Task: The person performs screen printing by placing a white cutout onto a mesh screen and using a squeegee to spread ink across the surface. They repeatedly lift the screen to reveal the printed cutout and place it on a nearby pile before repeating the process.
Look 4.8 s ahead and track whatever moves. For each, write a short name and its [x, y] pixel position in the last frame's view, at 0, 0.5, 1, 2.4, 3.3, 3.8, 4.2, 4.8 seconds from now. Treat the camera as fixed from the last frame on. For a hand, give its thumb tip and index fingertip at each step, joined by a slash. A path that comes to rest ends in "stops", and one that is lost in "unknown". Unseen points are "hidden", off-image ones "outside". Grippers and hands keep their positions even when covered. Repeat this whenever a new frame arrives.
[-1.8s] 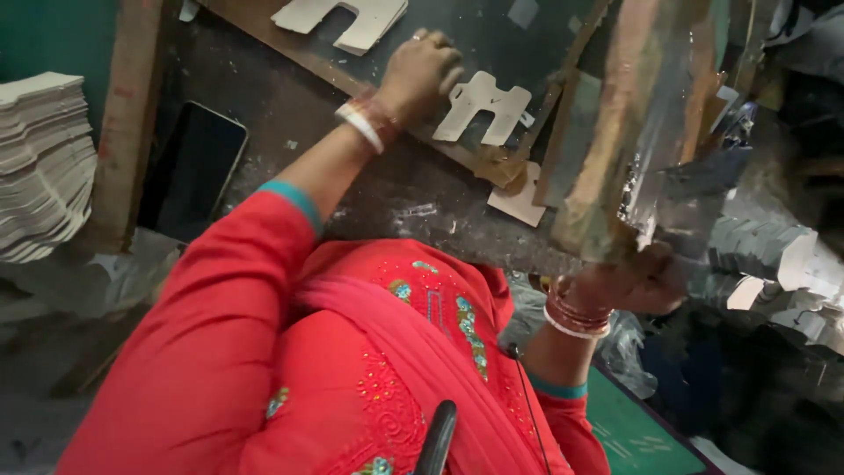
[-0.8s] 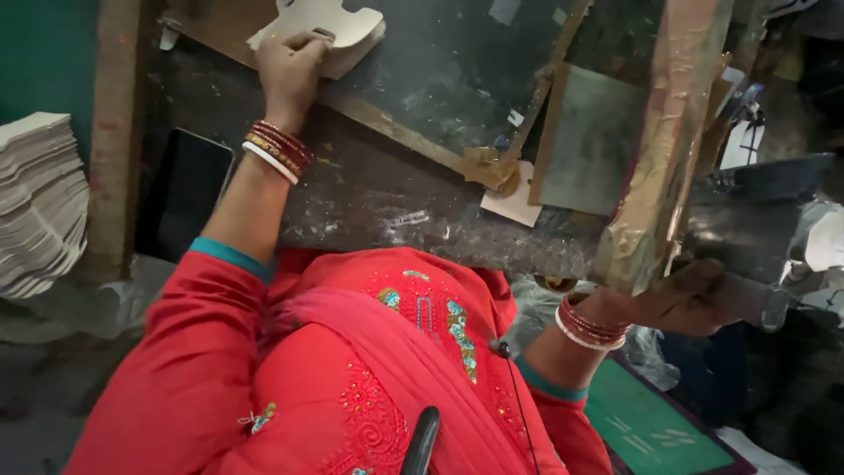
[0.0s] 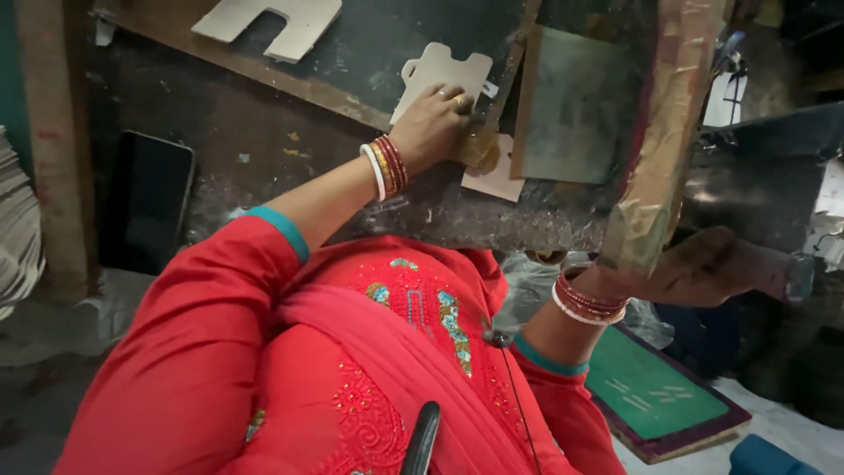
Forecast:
wooden screen printing frame: [675, 132] [615, 116] [525, 110] [529, 103] [688, 64] [697, 62] [688, 110] [707, 120]
flat squeegee: [772, 270] [676, 224] [442, 74] [511, 170] [743, 266] [752, 277] [769, 267] [795, 270]
white cutout card: [273, 11] [273, 11] [273, 11] [273, 11] [273, 11] outside [435, 55] [458, 77]
left hand: [464, 128]/[469, 120] [453, 166]/[460, 163] [377, 211]/[340, 182] [362, 166]/[346, 188] outside [321, 53]/[318, 52] [452, 101]/[471, 92] [473, 130]/[478, 123]
right hand: [682, 217]/[739, 229] [657, 207]/[698, 205] [462, 96]/[449, 75] [512, 196]/[519, 176] [687, 236]/[716, 239] [703, 241]/[734, 234] [689, 219]/[750, 226] [712, 253]/[775, 263]

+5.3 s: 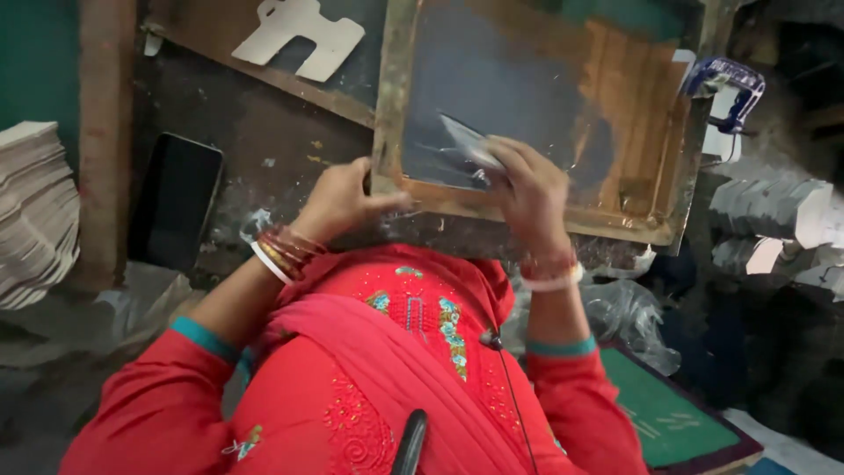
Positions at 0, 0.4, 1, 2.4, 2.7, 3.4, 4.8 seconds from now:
wooden screen printing frame: [547, 106] [532, 118] [539, 113] [672, 142] [698, 153] [539, 113] [669, 96]
flat squeegee: [472, 145] [453, 90] [499, 172] [763, 312] [791, 331] [469, 167] [731, 269]
white cutout card: [302, 30] [302, 30] [302, 30] [466, 79] [468, 95] hidden [466, 98]
left hand: [399, 194]/[381, 186] [381, 224]/[348, 198] [400, 228]/[378, 205] [478, 124]/[486, 113] [475, 145]/[491, 140] [397, 198]/[381, 186] [451, 96]/[446, 87]
right hand: [490, 162]/[494, 145] [462, 120]/[445, 91] [503, 205]/[509, 186] [729, 263]/[785, 272] [709, 244]/[774, 266] [498, 188]/[495, 164] [690, 257]/[711, 225]

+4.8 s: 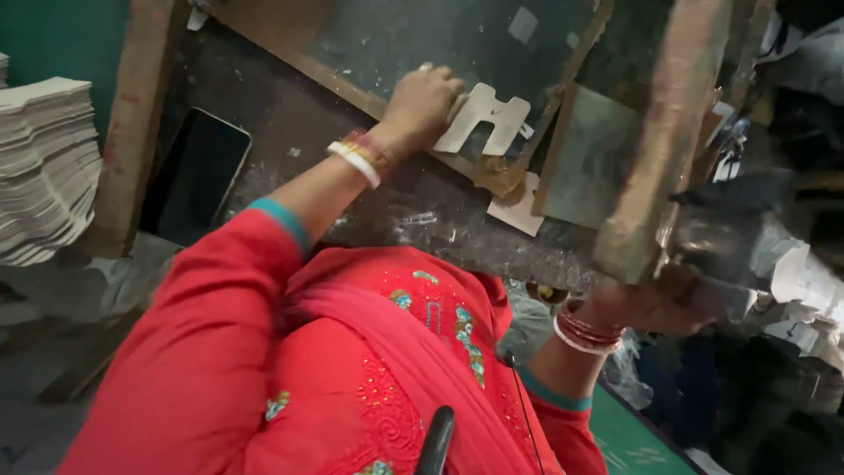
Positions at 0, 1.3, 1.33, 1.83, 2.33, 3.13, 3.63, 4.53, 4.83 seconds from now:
wooden screen printing frame: [679, 132] hidden hidden [636, 150] [635, 57] [701, 89] [711, 117] [669, 219] [672, 242]
flat squeegee: [725, 297] hidden hidden hidden hidden [734, 333] [740, 359] [725, 392] [733, 410]
stack of white cutout cards: [46, 121] outside outside outside outside [225, 74] [196, 56] [189, 51] [189, 51]
white cutout card: hidden hidden hidden hidden hidden [280, 67] [297, 73] [399, 120] [433, 136]
left hand: [472, 110]/[467, 101] outside outside outside outside [224, 27]/[282, 48] [278, 75]/[317, 48] [412, 165]/[422, 156] [436, 179]/[448, 173]

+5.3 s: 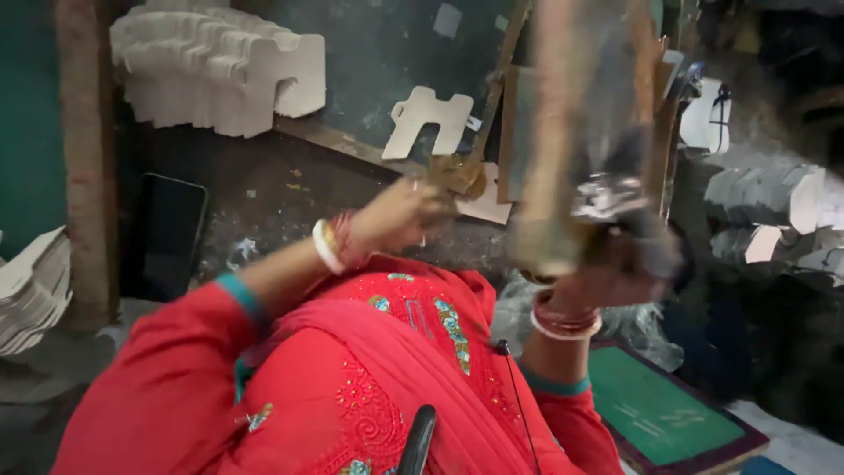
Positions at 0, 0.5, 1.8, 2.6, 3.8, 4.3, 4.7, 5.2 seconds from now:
wooden screen printing frame: [600, 132] [509, 120] [656, 89] [650, 142] [510, 117] [506, 125] [536, 104] [650, 82]
flat squeegee: [653, 251] [420, 93] [737, 278] [749, 298] [418, 113] [415, 190] [558, 230] [727, 270]
white cutout card: [430, 119] hidden [386, 32] hidden hidden hidden hidden hidden
white cutout card: [287, 71] [287, 71] [287, 71] [401, 93] hidden hidden [404, 109] [386, 56]
left hand: [443, 226]/[455, 212] [368, 237]/[335, 223] [380, 31]/[371, 29] [420, 134]/[436, 123] [368, 229]/[335, 212] [364, 237]/[333, 214] [411, 218]/[415, 174] [372, 31]/[367, 25]
right hand: [590, 222]/[621, 208] [444, 118]/[426, 95] [644, 242]/[693, 252] [658, 271]/[718, 281] [443, 130]/[433, 110] [427, 213]/[408, 189] [528, 202]/[550, 193] [646, 246]/[693, 236]

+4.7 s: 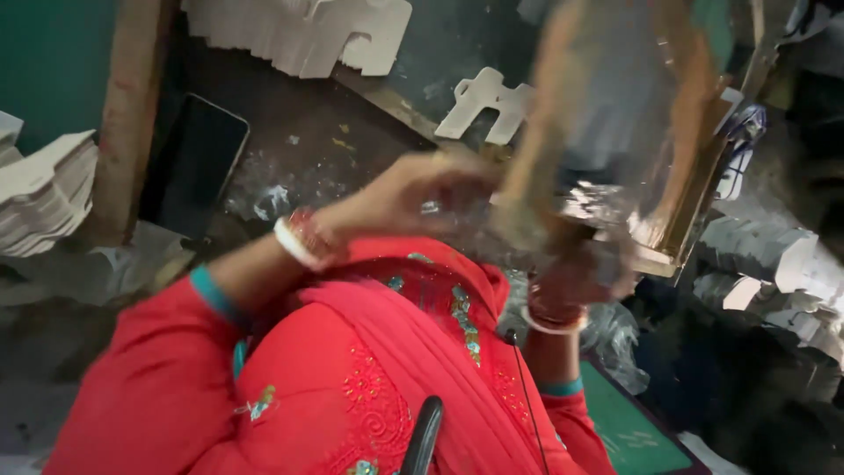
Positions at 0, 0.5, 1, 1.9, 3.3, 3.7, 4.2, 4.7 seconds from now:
wooden screen printing frame: [620, 125] [737, 128] [755, 172] [738, 171] [583, 128] [592, 116] [691, 104] [707, 108]
flat squeegee: [609, 257] [767, 333] [800, 364] [806, 317] [486, 131] [515, 182] [715, 284] [729, 322]
white cutout card: [488, 102] [468, 38] hidden hidden hidden hidden hidden hidden
white cutout card: [363, 26] [363, 26] [391, 46] [501, 91] hidden hidden [496, 89] hidden
left hand: [467, 214]/[480, 170] [463, 10]/[456, 1] [410, 93]/[412, 85] [506, 139]/[512, 136] [410, 211]/[381, 181] [438, 219]/[426, 199] [494, 57]/[484, 40] [380, 65]/[381, 40]
right hand: [585, 223]/[608, 218] [689, 291]/[738, 291] [692, 325]/[764, 331] [728, 293]/[795, 292] [488, 157]/[479, 134] [516, 212]/[520, 191] [684, 247]/[695, 254] [651, 279]/[694, 285]

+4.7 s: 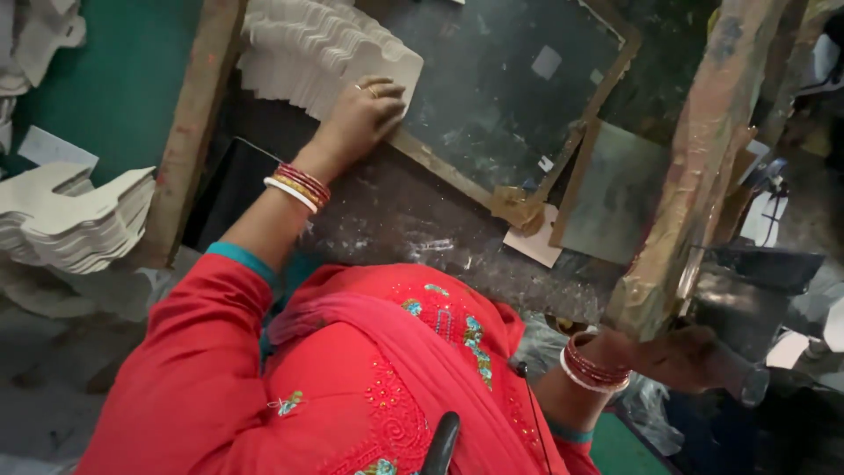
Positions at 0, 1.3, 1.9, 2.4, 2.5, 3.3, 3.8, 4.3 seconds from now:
wooden screen printing frame: [705, 165] [654, 185] [582, 167] [585, 173] [597, 170] [704, 172] [704, 190] [711, 241]
flat squeegee: [738, 375] [688, 307] [507, 117] [497, 217] [527, 226] [757, 363] [762, 367] [797, 411]
white cutout card: [385, 74] [506, 143] hidden hidden hidden hidden hidden hidden
white cutout card: hidden [388, 75] [388, 75] [388, 75] [388, 75] [392, 59] [448, 120] [523, 141]
left hand: [399, 120]/[402, 99] [498, 226]/[507, 221] [414, 237]/[390, 207] [427, 246]/[400, 227] [444, 254]/[432, 232] [420, 67]/[407, 45] [449, 148]/[459, 139] [512, 181]/[528, 178]
right hand: [658, 328]/[702, 336] [665, 285]/[682, 269] [517, 146]/[507, 119] [499, 255]/[493, 225] [521, 256]/[534, 236] [714, 324]/[727, 338] [711, 327]/[748, 332] [733, 356]/[781, 368]

